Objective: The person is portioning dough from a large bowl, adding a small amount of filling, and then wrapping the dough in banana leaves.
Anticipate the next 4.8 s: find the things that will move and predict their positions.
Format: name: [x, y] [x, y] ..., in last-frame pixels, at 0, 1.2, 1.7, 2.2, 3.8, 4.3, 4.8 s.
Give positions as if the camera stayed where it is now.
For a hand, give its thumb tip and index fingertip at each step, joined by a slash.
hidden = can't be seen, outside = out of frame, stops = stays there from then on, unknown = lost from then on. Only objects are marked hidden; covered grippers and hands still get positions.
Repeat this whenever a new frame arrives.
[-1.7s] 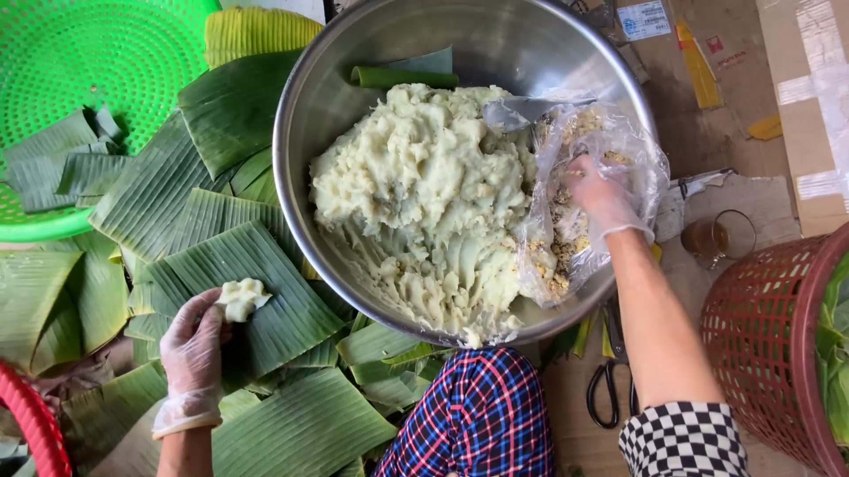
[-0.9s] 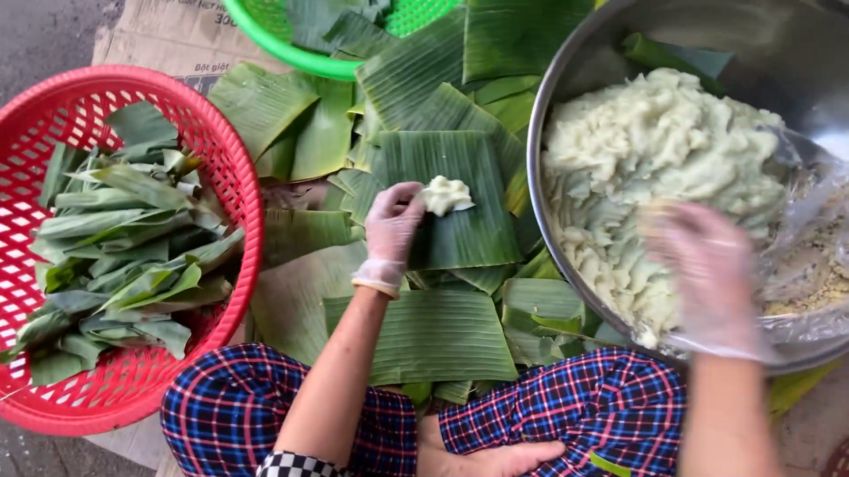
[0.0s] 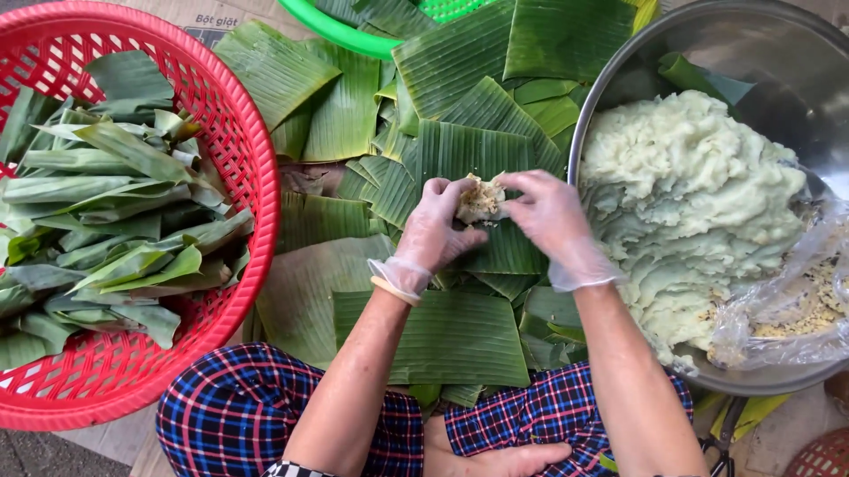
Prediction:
lump of pale dough: [480, 200] [456, 194] [479, 199] [488, 203] [490, 193] [488, 200] [486, 206]
pinch of crumbly yellow filling: [483, 200] hidden [488, 183] [492, 203] [492, 181] hidden hidden
left hand: [482, 238]/[474, 185] [442, 187]/[446, 176] [459, 211]/[457, 199] [469, 204]/[469, 190] [469, 200]/[477, 168] [433, 187]/[437, 165] [454, 208]/[457, 202]
right hand: [507, 211]/[497, 182] [437, 158]/[466, 115] [476, 209]/[483, 207] [484, 192]/[484, 185] [516, 198]/[492, 181] [437, 184]/[465, 139] [488, 166]/[501, 128]

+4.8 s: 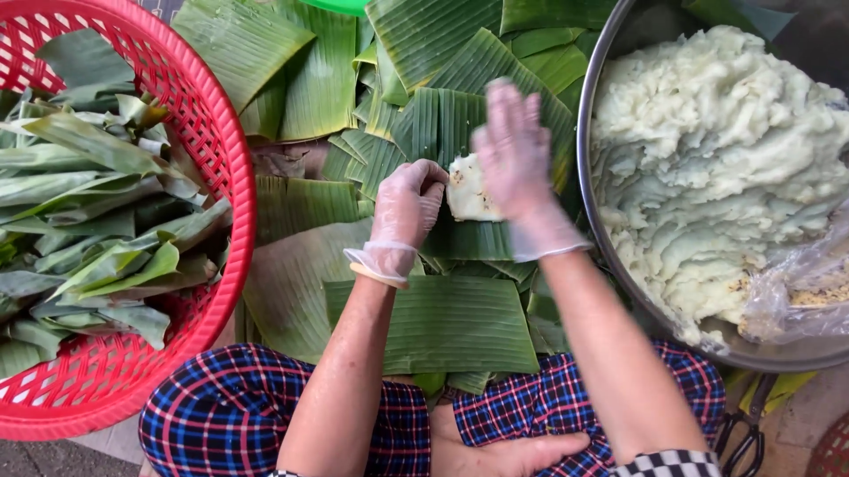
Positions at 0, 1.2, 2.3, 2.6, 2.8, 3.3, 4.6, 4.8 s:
banana leaf piece: [471, 175] [471, 175] [471, 175] [471, 175] [471, 175] [467, 184] [491, 208] [485, 212]
lump of pale dough: [472, 188] [477, 174] [477, 174] [477, 174] [477, 174] [473, 184] [479, 207] [489, 210]
pinch of crumbly yellow filling: hidden [488, 176] [488, 176] [488, 176] [488, 176] [478, 184] [501, 208] [504, 211]
left hand: [440, 186]/[443, 180] [447, 184]/[447, 148] [415, 162]/[417, 138] [400, 171]/[398, 148] [409, 171]/[410, 150] [430, 160]/[405, 86] [434, 262]/[444, 229] [453, 274]/[450, 218]
right hand: [478, 135]/[491, 88] [531, 125]/[516, 81] [437, 149]/[447, 101] [415, 147]/[438, 94] [477, 117]/[479, 75] [494, 120]/[480, 112] [466, 267]/[471, 185] [498, 280]/[498, 219]

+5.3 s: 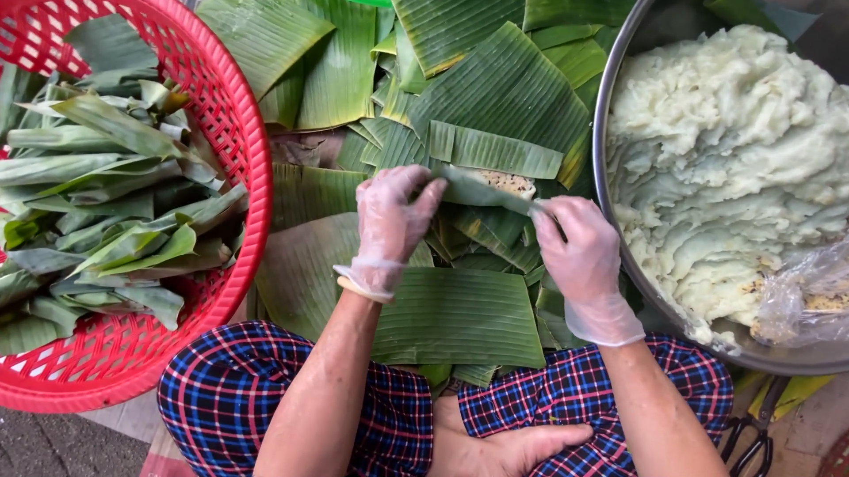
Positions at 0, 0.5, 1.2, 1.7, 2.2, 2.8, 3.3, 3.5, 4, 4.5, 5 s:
banana leaf piece: [488, 179] [491, 178] [478, 165] [486, 164] [489, 176] [496, 172] [485, 171] [484, 170] [474, 209] [410, 57] hidden
banana leaf piece: [504, 99] [504, 99] [504, 99] [504, 99] [504, 99] [504, 99] [504, 99] [504, 99] [504, 99] [504, 99] [524, 131]
left hand: [448, 188]/[438, 190] [427, 175]/[422, 177] [419, 186]/[413, 185] [425, 185]/[411, 169] [430, 194]/[418, 173] [428, 189]/[421, 163] [425, 184]/[419, 158] [432, 186]/[426, 164] [445, 187]/[430, 167] [388, 46]/[384, 34] [469, 118]/[462, 76]
right hand: [533, 213]/[534, 210] [441, 144]/[457, 96] [440, 143]/[455, 95] [450, 129]/[452, 85] [450, 149]/[455, 103] [442, 147]/[452, 109] [452, 148]/[450, 104] [482, 187]/[497, 128] [481, 194]/[490, 175] [512, 197]/[496, 191] [548, 215]/[539, 196]

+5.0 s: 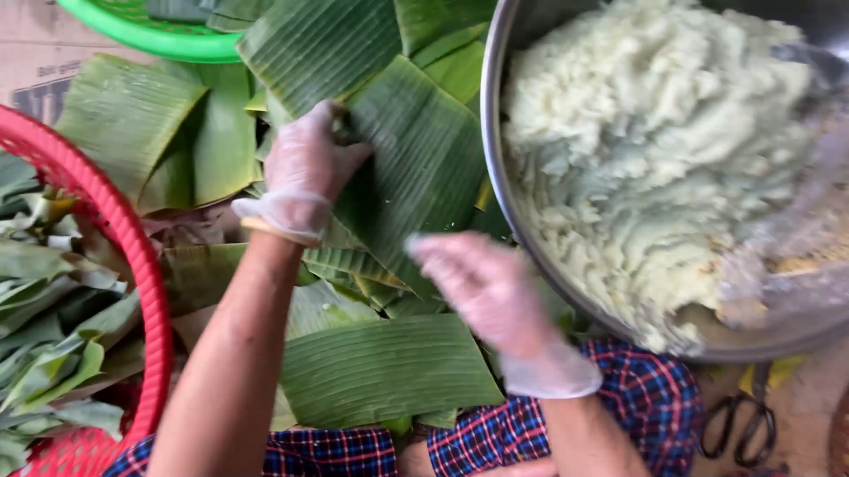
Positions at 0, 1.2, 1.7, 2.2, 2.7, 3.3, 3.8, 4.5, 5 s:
banana leaf piece: [411, 166] [399, 195] [392, 202] stops
lump of pale dough: hidden [555, 264] [384, 191] [398, 198] [387, 206] [390, 204] [385, 184] [406, 200] [399, 200]
left hand: [363, 157]/[342, 116] [331, 253]/[312, 207] [395, 232]/[380, 183] [395, 210]/[380, 198] [389, 233]/[389, 195] [386, 211]/[373, 193] [395, 210]/[390, 195] [399, 210]/[395, 200] [389, 204]/[386, 196]
right hand: [440, 260]/[428, 240] [559, 226]/[567, 250] [395, 189]/[386, 196] [421, 198]/[419, 187] [486, 225]/[483, 200] [404, 187]/[391, 179] [402, 205]/[396, 189] [805, 241]/[796, 225] outside/[840, 160]

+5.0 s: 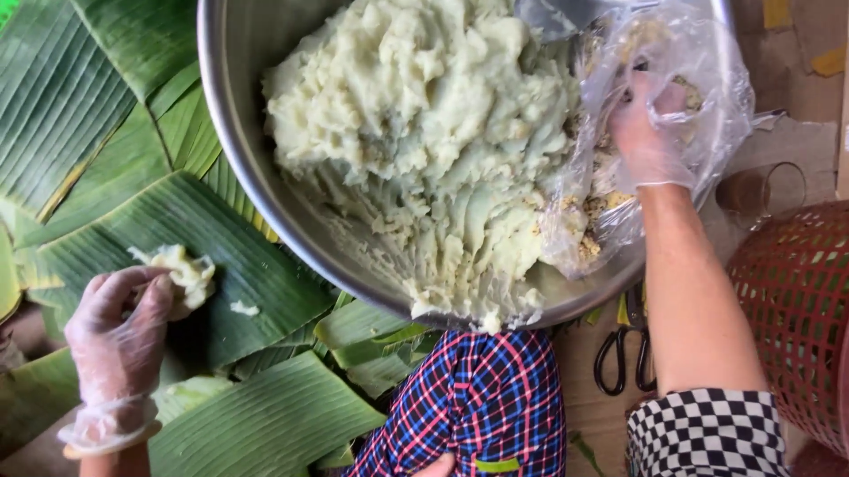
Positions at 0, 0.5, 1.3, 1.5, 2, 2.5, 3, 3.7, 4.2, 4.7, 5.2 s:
lump of pale dough: [183, 278] [137, 313] [99, 327] [78, 322] [75, 343] [75, 354] [74, 367] [109, 330] [151, 308] [20, 379] [136, 319]
pinch of crumbly yellow filling: hidden [502, 166] [141, 313] [133, 323] [114, 311] [116, 324] [119, 336] [138, 313] [92, 340] [27, 376] [116, 347]
left hand: [169, 288]/[163, 280] [154, 324]/[136, 297] [147, 309]/[136, 302] [165, 321]/[140, 305] [133, 316]/[122, 315] [47, 330]/[29, 309] [139, 336]/[79, 290] [138, 305]/[142, 298] outside outside [198, 341]/[116, 313]
right hand: [628, 92]/[617, 85] [500, 169]/[501, 143] [163, 294]/[156, 295] [171, 315]/[142, 298] [168, 299]/[155, 294] [84, 292]/[73, 227] [154, 299]/[102, 262] [171, 292]/[151, 282] [87, 325]/[51, 261] [39, 256]/[32, 202] [209, 306]/[181, 298]

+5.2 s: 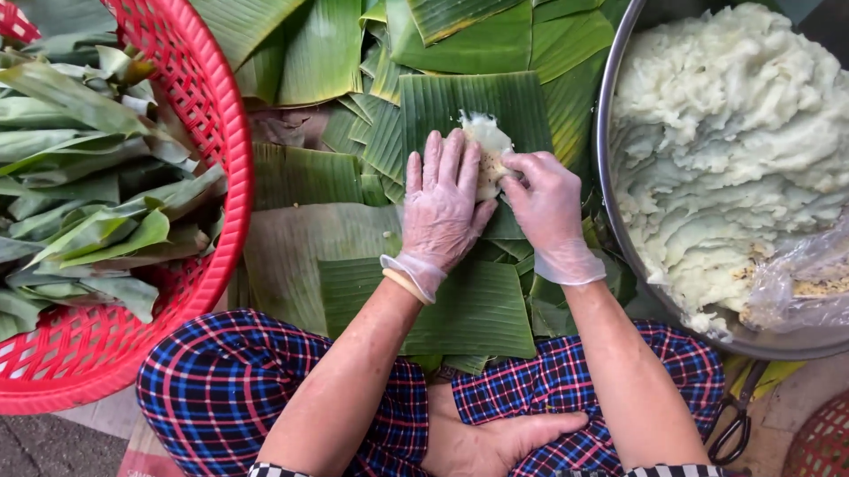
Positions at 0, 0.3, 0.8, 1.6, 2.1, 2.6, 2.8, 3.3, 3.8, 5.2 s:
lump of pale dough: [486, 156] [493, 160] [489, 162] [462, 168] [448, 171] [456, 161] [460, 157] [473, 153] [490, 154] hidden
pinch of crumbly yellow filling: [492, 167] [488, 164] [476, 157] [476, 157] [476, 157] [476, 157] [476, 157] [476, 157] hidden hidden
left hand: [491, 202]/[478, 143] [495, 210]/[490, 152] [441, 159]/[444, 140] [401, 135]/[401, 101] [387, 160]/[393, 134] [410, 154]/[415, 132] [417, 154]/[424, 133] [412, 150]/[423, 133] [498, 201]/[495, 149] [401, 131]/[405, 116]
right hand: [504, 181]/[502, 162] [522, 170]/[523, 154] [648, 199]/[648, 185] [404, 130]/[434, 68] [434, 117]/[465, 63] [431, 100]/[459, 50] [455, 79]/[474, 38] [502, 184]/[508, 157] [512, 196]/[514, 174] [419, 115]/[453, 62]

